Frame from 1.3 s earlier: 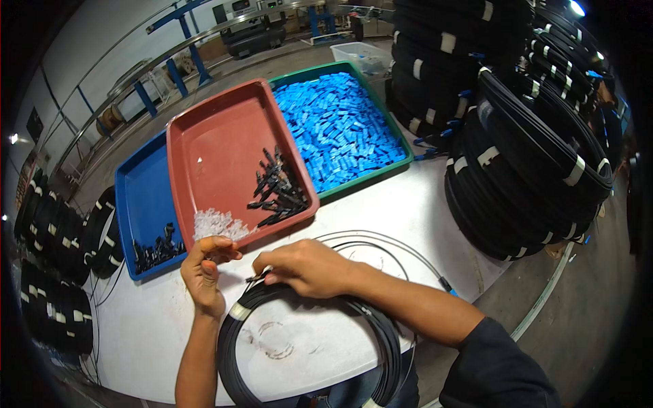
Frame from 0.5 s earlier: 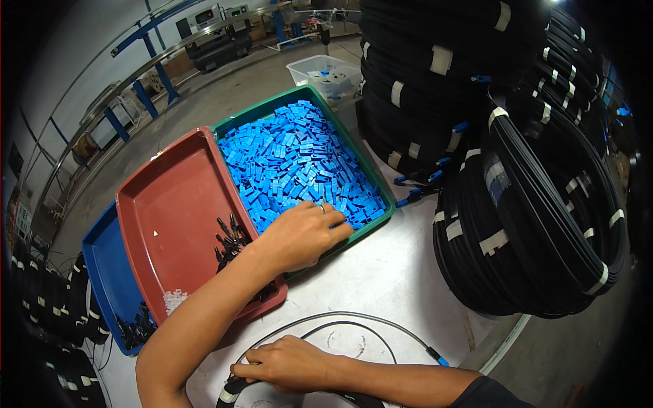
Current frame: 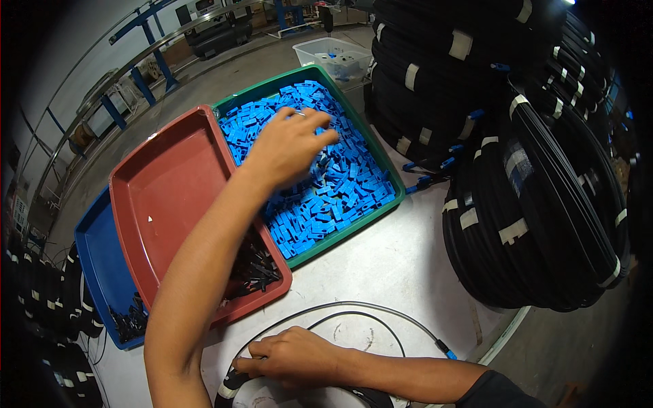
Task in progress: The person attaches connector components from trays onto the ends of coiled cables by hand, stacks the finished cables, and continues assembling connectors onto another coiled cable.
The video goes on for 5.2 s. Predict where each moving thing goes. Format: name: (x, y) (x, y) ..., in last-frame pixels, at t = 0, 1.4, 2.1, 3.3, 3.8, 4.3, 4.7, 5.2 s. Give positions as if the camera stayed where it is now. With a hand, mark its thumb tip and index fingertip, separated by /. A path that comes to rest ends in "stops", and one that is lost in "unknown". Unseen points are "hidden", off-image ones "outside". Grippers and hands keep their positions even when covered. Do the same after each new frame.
coiled black cable with white tape: (304, 396) (305, 394) (309, 396) outside outside stops
small blue connector housing: hidden hidden hidden (199, 339) (233, 354) hidden hidden hidden
left hand: (308, 151)/(328, 137) (352, 199)/(364, 189) (366, 205)/(363, 199) (206, 344)/(194, 328) (233, 358)/(228, 351) (237, 355)/(231, 351) (241, 362)/(234, 355) (241, 361)/(234, 352)
right hand: (269, 369)/(237, 364) (266, 369)/(244, 362) (267, 369)/(250, 360) (264, 344)/(247, 332) (265, 352)/(248, 348) (267, 354)/(247, 352) (268, 362)/(245, 358) (267, 362)/(244, 356)

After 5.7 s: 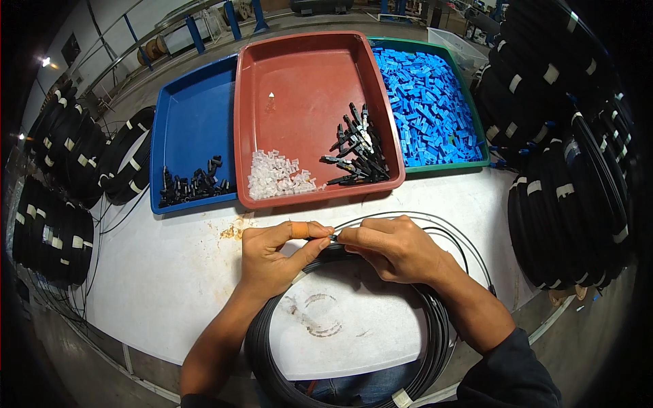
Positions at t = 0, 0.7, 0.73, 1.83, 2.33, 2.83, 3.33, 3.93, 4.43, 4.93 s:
small blue connector housing: hidden (300, 224) (301, 225) (319, 237) (325, 242) (323, 242) (331, 245) (327, 251) (326, 257) (332, 250)
left hand: (325, 242)/(325, 229) (314, 234)/(287, 217) (316, 235)/(289, 217) (329, 245)/(309, 225) (333, 251)/(317, 227) (328, 249)/(318, 226) (333, 251)/(324, 233) (331, 254)/(325, 238) (334, 259)/(329, 242) (335, 256)/(326, 234)
right hand: (355, 251)/(337, 236) (355, 228)/(360, 211) (355, 226)/(361, 210) (352, 238)/(358, 216) (359, 233)/(355, 221) (362, 232)/(358, 226) (361, 233)/(362, 227) (361, 239)/(364, 236) (361, 246)/(366, 243) (365, 238)/(368, 235)

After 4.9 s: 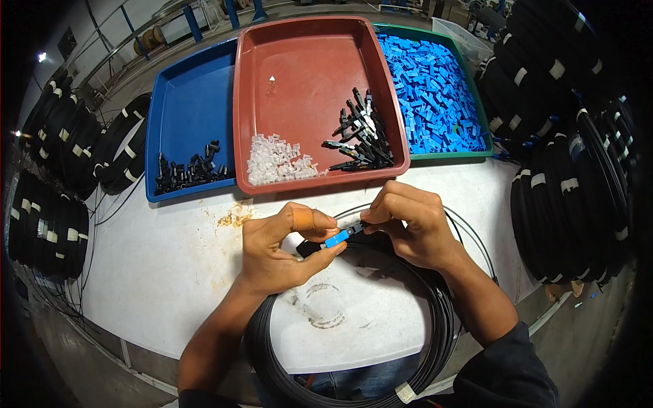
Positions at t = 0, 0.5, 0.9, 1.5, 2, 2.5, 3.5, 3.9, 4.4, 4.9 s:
left hand: (340, 244)/(331, 221) (342, 240)/(332, 222) (345, 239)/(342, 227) (346, 245)/(349, 238) (347, 242)/(344, 231) (346, 239)/(341, 230) (348, 244)/(346, 238) (348, 245)/(350, 236) (350, 241)/(347, 235) (347, 237)/(348, 228)
right hand: (370, 226)/(375, 223) (373, 221)/(376, 220) (361, 234)/(362, 225) (363, 240)/(358, 229) (369, 234)/(367, 232) (368, 234)/(366, 228) (370, 235)/(366, 226) (372, 234)/(365, 228) (369, 236)/(369, 229) (371, 231)/(371, 226)

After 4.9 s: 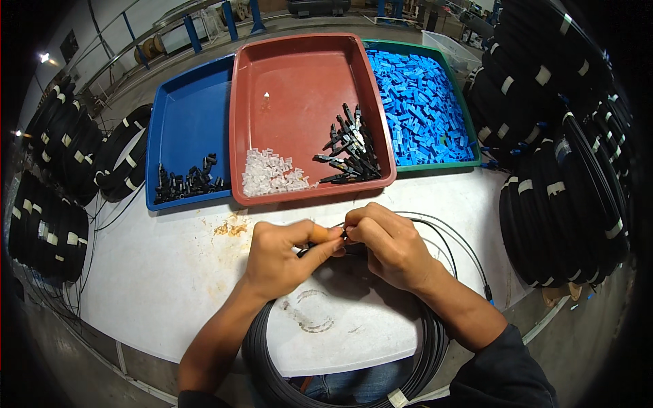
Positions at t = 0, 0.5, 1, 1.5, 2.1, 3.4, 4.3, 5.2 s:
left hand: (333, 245)/(335, 237) (337, 240)/(335, 234) (335, 244)/(331, 237) (333, 249)/(339, 245) (335, 255)/(335, 255) (334, 255)/(335, 253) (337, 248)/(334, 247) (338, 254)/(337, 252)

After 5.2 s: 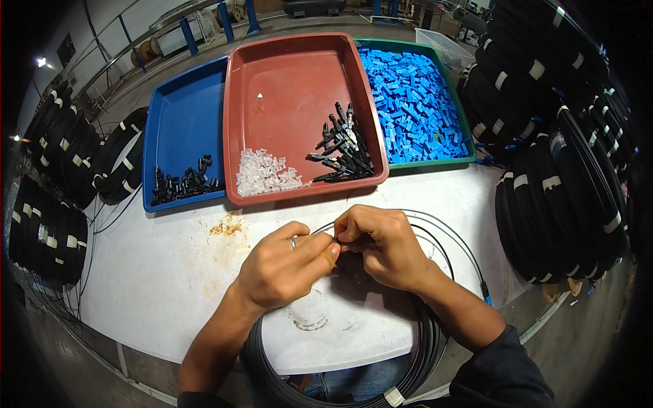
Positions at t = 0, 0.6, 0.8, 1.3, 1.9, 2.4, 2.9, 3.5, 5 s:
coiled black cable with white tape: (344, 324) (345, 325) (343, 327) (343, 322) (334, 327) (343, 323) (339, 323) (348, 325) (249, 340)
small blue connector housing: hidden hidden hidden hidden hidden hidden (309, 245) (313, 229) hidden
left hand: (331, 252)/(330, 250) (329, 248)/(332, 243) (330, 254)/(331, 252) (330, 248)/(326, 249) (333, 240)/(333, 237) (325, 259)/(327, 257) (327, 248)/(306, 204) (323, 258)/(287, 183) outside/(139, 378)
right hand: (349, 245)/(351, 238) (354, 240)/(352, 234) (348, 244)/(350, 239) (341, 253)/(351, 241) (345, 247)/(350, 237) (352, 255)/(351, 249) (341, 238)/(359, 174) (343, 232)/(345, 177) (349, 197)/(376, 85)

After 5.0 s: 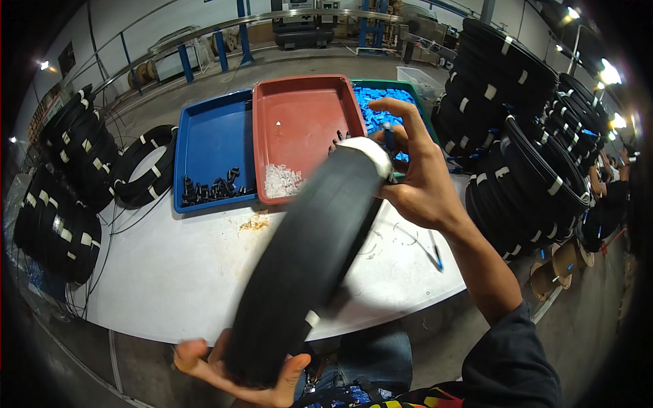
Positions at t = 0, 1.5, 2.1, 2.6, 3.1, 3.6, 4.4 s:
coiled black cable with white tape: (306, 263) (367, 301) (368, 302) (369, 299) (371, 298) (546, 214) (548, 159)
left hand: (300, 352)/(191, 329) (367, 353)/(369, 336) (297, 296)/(292, 279) (308, 303)/(291, 282) (307, 320)/(290, 276) (474, 218)/(462, 151) (513, 128)/(500, 102)
right hand: (358, 182)/(372, 120) (387, 236)/(388, 226) (399, 223)/(402, 216) (432, 258)/(428, 247) (421, 308)/(438, 279) (587, 245)/(602, 212) (577, 181)/(579, 166)

